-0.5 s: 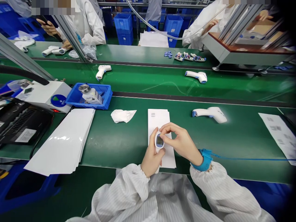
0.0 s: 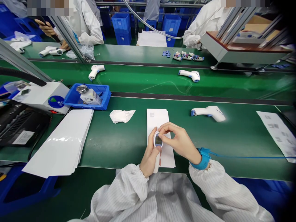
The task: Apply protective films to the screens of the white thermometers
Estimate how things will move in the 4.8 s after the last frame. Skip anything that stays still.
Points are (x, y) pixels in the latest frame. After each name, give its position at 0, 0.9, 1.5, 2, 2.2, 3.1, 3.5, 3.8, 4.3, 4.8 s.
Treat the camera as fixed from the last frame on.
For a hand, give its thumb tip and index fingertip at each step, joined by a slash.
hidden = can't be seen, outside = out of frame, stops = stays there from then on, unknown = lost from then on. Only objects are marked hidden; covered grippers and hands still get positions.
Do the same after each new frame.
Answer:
white and blue thermometer: (158, 147) (155, 143) (153, 141) (147, 85) (143, 68) (119, 53) stops
white and blue thermometer: (191, 75) (191, 75) (191, 75) (191, 75) (191, 75) (145, 122) (145, 132) (147, 131) (143, 132) (151, 131)
right hand: (161, 134)/(161, 137) (158, 140)/(157, 131) (154, 143)/(153, 131) (151, 102)/(150, 94) (146, 82)/(148, 76) (151, 113)/(146, 108) (155, 112)/(153, 113) (153, 111)/(151, 113) (153, 116)/(153, 116) (159, 128)/(158, 128)

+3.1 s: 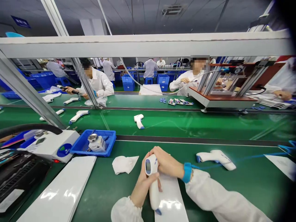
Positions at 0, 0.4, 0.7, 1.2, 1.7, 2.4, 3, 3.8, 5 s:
white and blue thermometer: (153, 178) (154, 194) (156, 192) (152, 194) (161, 193) (161, 193) (161, 192) (160, 193) (157, 200)
left hand: (154, 170)/(146, 154) (163, 188)/(148, 172) (162, 188)/(149, 170) (160, 188)/(145, 171) (167, 188)/(155, 167) (166, 192)/(155, 167) (163, 186)/(154, 168) (162, 187)/(153, 169) (168, 209)/(150, 165)
right hand: (157, 161)/(152, 155) (161, 159)/(159, 160) (158, 158)/(156, 161) (159, 165)/(160, 165) (168, 185)/(167, 186) (162, 174)/(162, 177) (163, 174)/(162, 177) (157, 186)/(155, 171) (160, 134)/(160, 130)

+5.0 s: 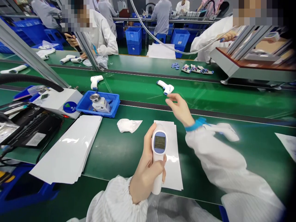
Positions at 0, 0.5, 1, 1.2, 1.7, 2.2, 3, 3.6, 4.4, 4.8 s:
white and blue thermometer: (159, 154) (139, 135) (148, 133) (159, 144) (165, 144) stops
white and blue thermometer: (166, 87) (161, 88) (192, 121) (198, 129) (205, 128) stops
left hand: (168, 161)/(153, 126) (147, 143)/(132, 121) (155, 139)/(144, 120) (164, 150)/(154, 130) (168, 150)/(159, 131) (169, 148)/(160, 131) (168, 154)/(160, 131) (169, 153)/(160, 131) (165, 145)/(159, 132) (165, 145)/(160, 132)
right hand: (167, 100)/(167, 96) (158, 91)/(165, 85) (195, 125)/(197, 113) (204, 132)/(203, 118) (166, 138)/(167, 137) (165, 142)/(166, 140) (166, 142)/(168, 138) (166, 141)/(167, 138) (166, 138)/(167, 134) (167, 137)/(167, 134)

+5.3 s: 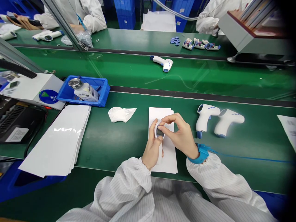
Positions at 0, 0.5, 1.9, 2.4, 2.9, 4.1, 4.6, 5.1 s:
white and blue thermometer: (159, 136) (159, 138) (150, 109) (131, 65) stops
white and blue thermometer: (163, 62) (163, 62) (163, 62) (163, 62) (102, 50) hidden outside (32, 192)
glossy white film backing sheet: (163, 139) (163, 139) (163, 139) (163, 139) (163, 139) (82, 162) (46, 152) (46, 152)
left hand: (161, 134)/(155, 120) (162, 142)/(154, 120) (148, 112)/(137, 95) (146, 110)/(150, 105) (128, 104)/(122, 93) outside outside (85, 161)/(53, 155)
right hand: (161, 125)/(162, 122) (156, 133)/(153, 124) (149, 120)/(148, 110) (141, 67)/(146, 66) (132, 69)/(130, 63) (79, 132)/(83, 130) (87, 141)/(90, 132) (170, 140)/(169, 139)

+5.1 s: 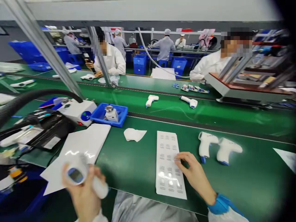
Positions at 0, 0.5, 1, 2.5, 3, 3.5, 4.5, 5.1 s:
white and blue thermometer: (85, 176) (166, 164) (166, 163) hidden hidden (110, 145) stops
white and blue thermometer: (190, 102) (190, 102) (190, 102) (175, 94) (168, 94) (131, 124) (165, 173) (168, 150)
left hand: (113, 164)/(89, 157) (174, 158)/(163, 144) (175, 159)/(165, 144) (169, 99)/(169, 95) (166, 97)/(164, 95) (121, 104)/(126, 119) (167, 158)/(150, 138) (174, 154)/(162, 139)
right hand: (178, 160)/(176, 159) (181, 167)/(178, 168) (183, 183)/(182, 186) unknown

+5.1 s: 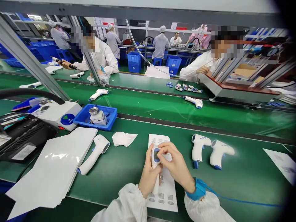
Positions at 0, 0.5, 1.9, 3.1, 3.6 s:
white and blue thermometer: (194, 102) (194, 102) (194, 102) (194, 102) (162, 95)
left hand: (164, 162)/(152, 144) (163, 162)/(152, 144) (160, 158)/(153, 145) (157, 156)/(151, 145) (155, 153)/(151, 144)
right hand: (159, 155)/(159, 157) (159, 150)/(159, 153) (160, 149)/(159, 152) (161, 147)/(161, 146) (161, 97)/(164, 96)

